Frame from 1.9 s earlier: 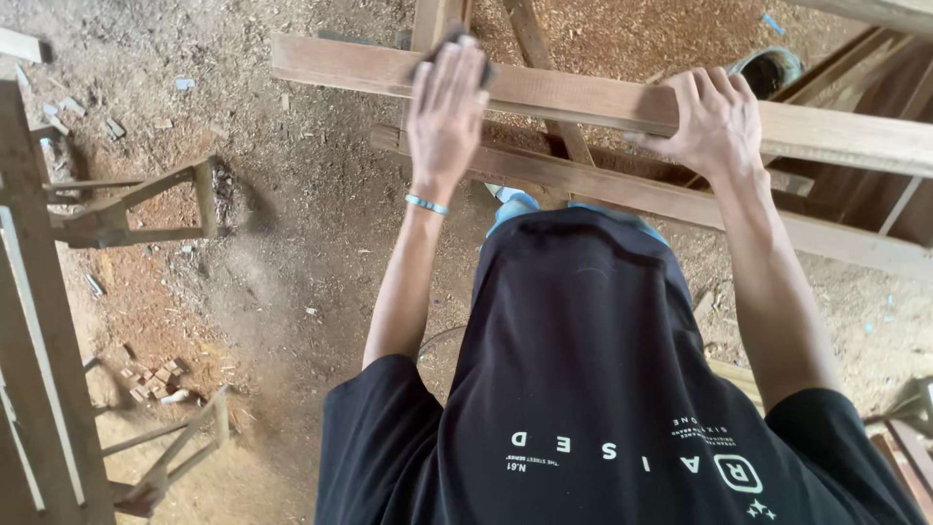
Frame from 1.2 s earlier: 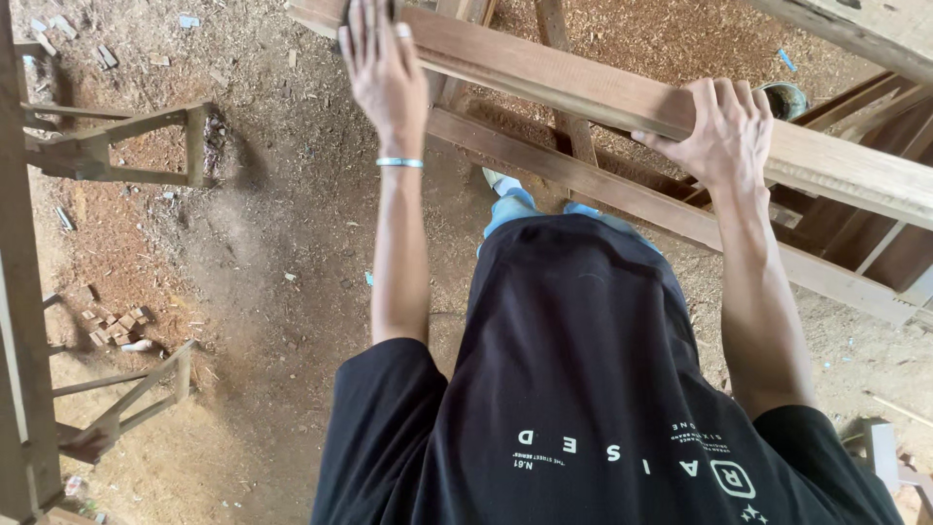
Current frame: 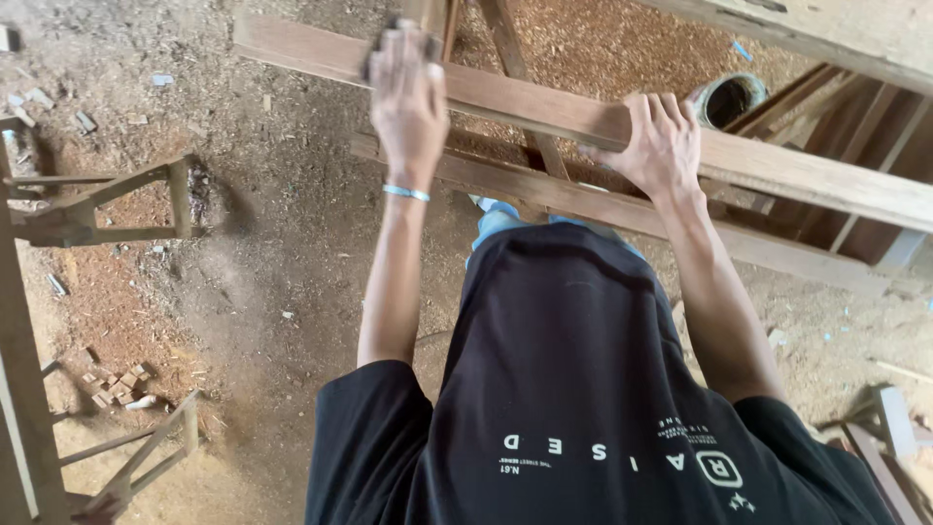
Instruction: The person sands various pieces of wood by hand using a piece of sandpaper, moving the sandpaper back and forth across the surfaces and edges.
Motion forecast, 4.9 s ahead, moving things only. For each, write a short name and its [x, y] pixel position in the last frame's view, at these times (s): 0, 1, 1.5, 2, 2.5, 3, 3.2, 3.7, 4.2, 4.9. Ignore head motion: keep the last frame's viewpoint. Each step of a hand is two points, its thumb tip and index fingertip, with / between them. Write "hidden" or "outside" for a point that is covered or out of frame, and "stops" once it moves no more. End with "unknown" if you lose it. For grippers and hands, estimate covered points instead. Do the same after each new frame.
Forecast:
dark piece of sandpaper: [402, 50] [319, 38] [276, 46] [265, 74] [263, 80] [256, 74] [356, 84] [373, 64] [366, 71] [379, 84]
left hand: [428, 65]/[408, 29] [358, 43]/[334, 13] [312, 38]/[290, 14] [291, 43]/[270, 29] [289, 50]/[279, 50] [280, 44]/[276, 48] [381, 88]/[355, 61] [409, 74]/[384, 37] [398, 77]/[375, 45] [403, 103]/[398, 69]
right hand: [583, 149]/[632, 106] [591, 154]/[639, 112] [588, 152]/[638, 113] [594, 150]/[641, 111] [592, 147]/[641, 107] [591, 150]/[638, 107] [593, 152]/[640, 106] [600, 160]/[642, 119] [602, 166]/[644, 123] [615, 127]/[635, 115]

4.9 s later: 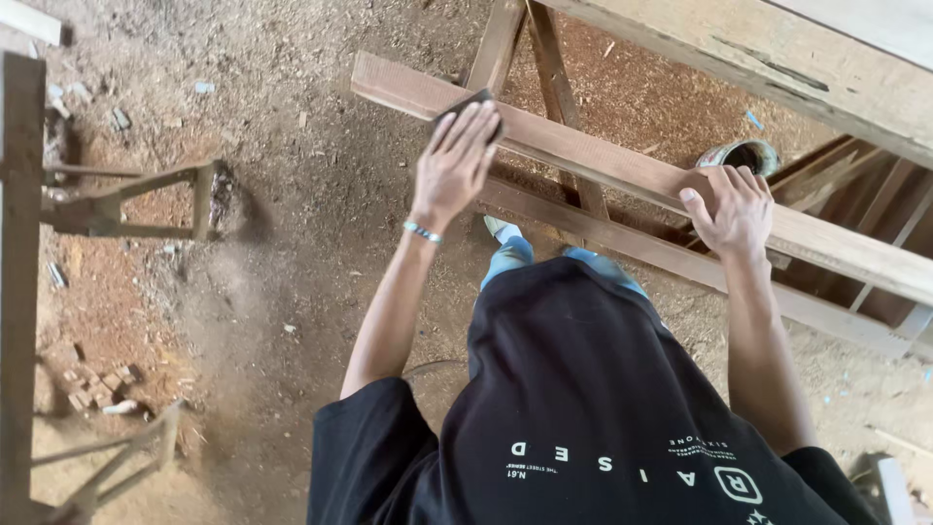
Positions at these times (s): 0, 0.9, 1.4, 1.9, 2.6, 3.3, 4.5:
dark piece of sandpaper: [471, 121] [450, 108] [583, 152] [603, 137] [676, 165] [627, 102] [659, 111]
left hand: [489, 141]/[491, 111] [462, 123]/[463, 96] [601, 167]/[609, 149] [623, 163]/[620, 128] [692, 190]/[703, 168] [647, 134]/[661, 100] [664, 146]/[681, 123]
right hand: [682, 188]/[698, 180] [718, 176]/[724, 176] [846, 165]/[824, 191] [836, 170]/[817, 195] [870, 165]/[865, 197] outside outside

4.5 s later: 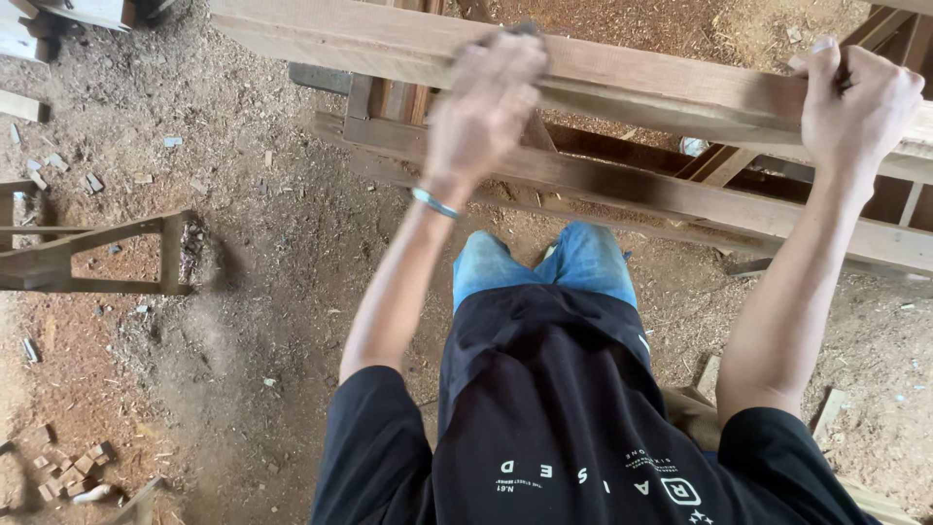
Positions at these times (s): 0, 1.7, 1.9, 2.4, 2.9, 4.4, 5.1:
dark piece of sandpaper: [507, 52] [359, 62] [458, 101] [444, 69] [382, 77] [407, 124] [403, 121]
left hand: [521, 86]/[532, 61] [414, 64]/[397, 37] [482, 130]/[476, 96] [463, 85]/[461, 62] [408, 85]/[396, 67] [417, 140]/[412, 116] [428, 148]/[422, 116]
right hand: [830, 50]/[809, 72] [790, 74]/[781, 88] [769, 84]/[762, 112] [734, 100]/[733, 126] [756, 88]/[744, 126] unknown

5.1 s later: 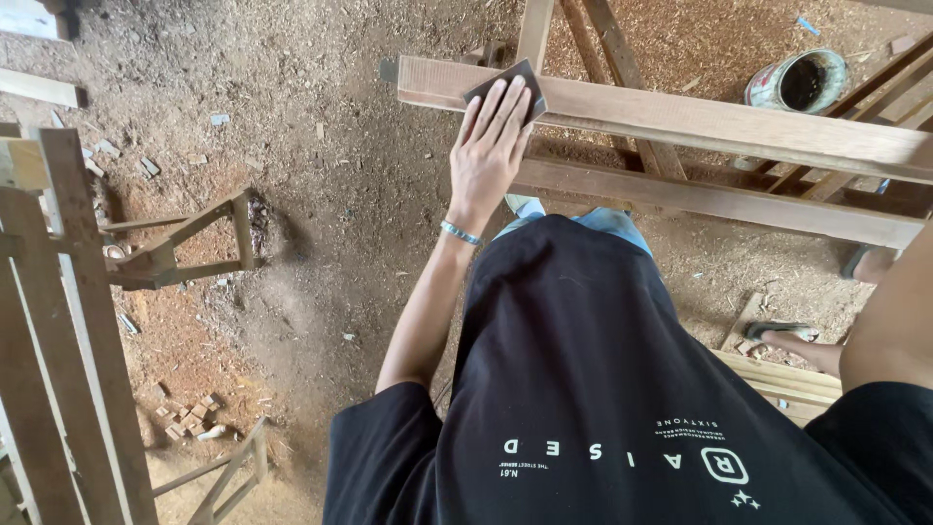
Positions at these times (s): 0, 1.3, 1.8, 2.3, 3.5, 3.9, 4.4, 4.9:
dark piece of sandpaper: [506, 98] [412, 75] [398, 70] [391, 73] [492, 66] [494, 88] [500, 86] [550, 113]
left hand: [532, 126]/[528, 91] [452, 88]/[431, 55] [437, 78]/[420, 45] [430, 82]/[415, 51] [525, 73]/[514, 54] [534, 95]/[523, 62] [532, 102]/[528, 70] [574, 132]/[574, 98]

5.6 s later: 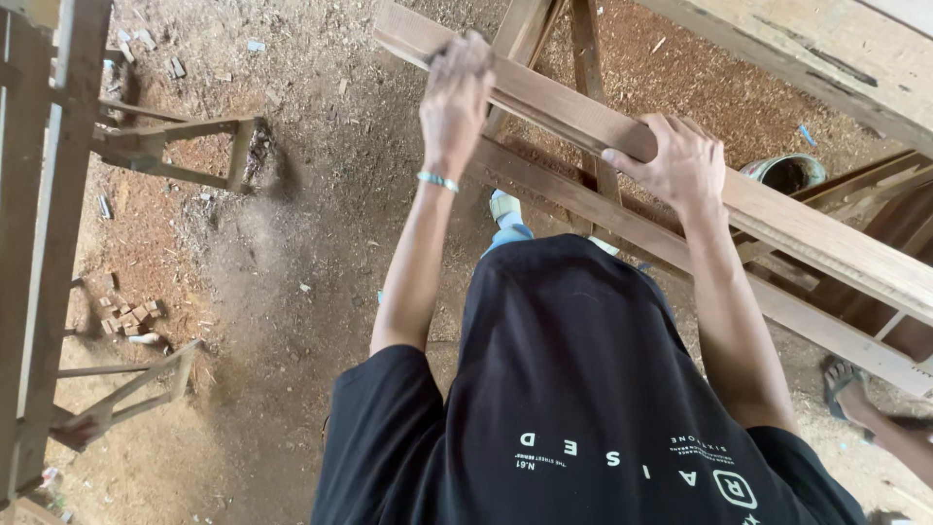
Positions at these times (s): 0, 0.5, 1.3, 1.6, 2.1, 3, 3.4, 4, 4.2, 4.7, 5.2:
dark piece of sandpaper: [459, 58] [489, 73] [391, 21] [431, 43] [456, 72] [406, 16] [441, 11] [482, 53] [526, 93] [592, 108] [544, 61]
left hand: [489, 65]/[486, 38] [502, 91]/[512, 67] [425, 11]/outside [458, 59]/[449, 31] [480, 97]/[478, 65] [444, 28]/outside [473, 25]/outside [508, 62]/[507, 37] [547, 121]/[556, 90] [611, 135]/[622, 101] [578, 77]/[565, 45]
right hand: [604, 156]/[645, 124] [602, 152]/[647, 124] [608, 144]/[648, 127] [610, 147]/[650, 123] [615, 149]/[651, 116] [495, 92]/[514, 50] [500, 99]/[528, 47] [582, 141]/[631, 81] [598, 163]/[650, 99] [614, 145]/[649, 112] [602, 136]/[638, 102]

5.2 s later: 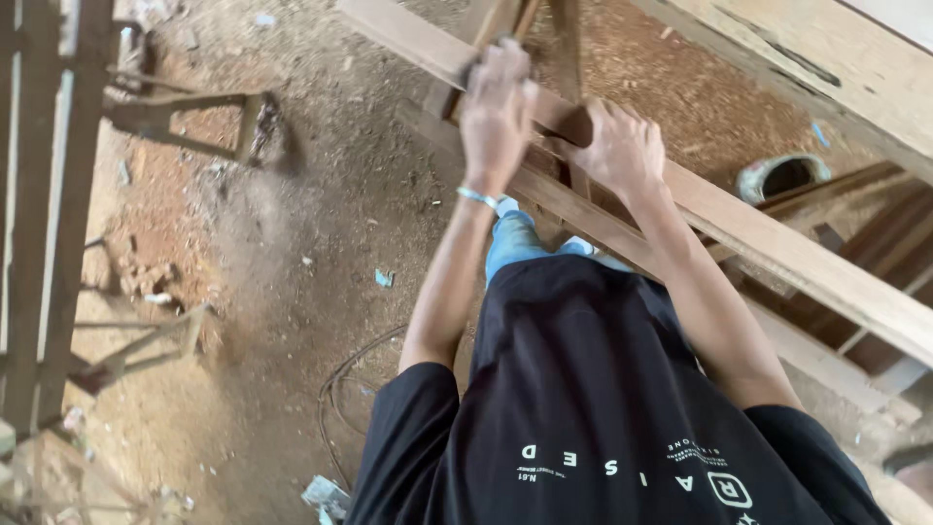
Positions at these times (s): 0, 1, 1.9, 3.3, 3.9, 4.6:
dark piece of sandpaper: [496, 69] [375, 17] [374, 31] [574, 127] [600, 157] [577, 128]
left hand: [530, 86]/[517, 53] [409, 13]/outside [404, 55]/[402, 22] [599, 153]/[606, 119] [620, 183]/[633, 153] [609, 157]/[620, 127]
right hand: [548, 147]/[588, 113] [552, 143]/[590, 113] [609, 138]/[624, 141] unknown

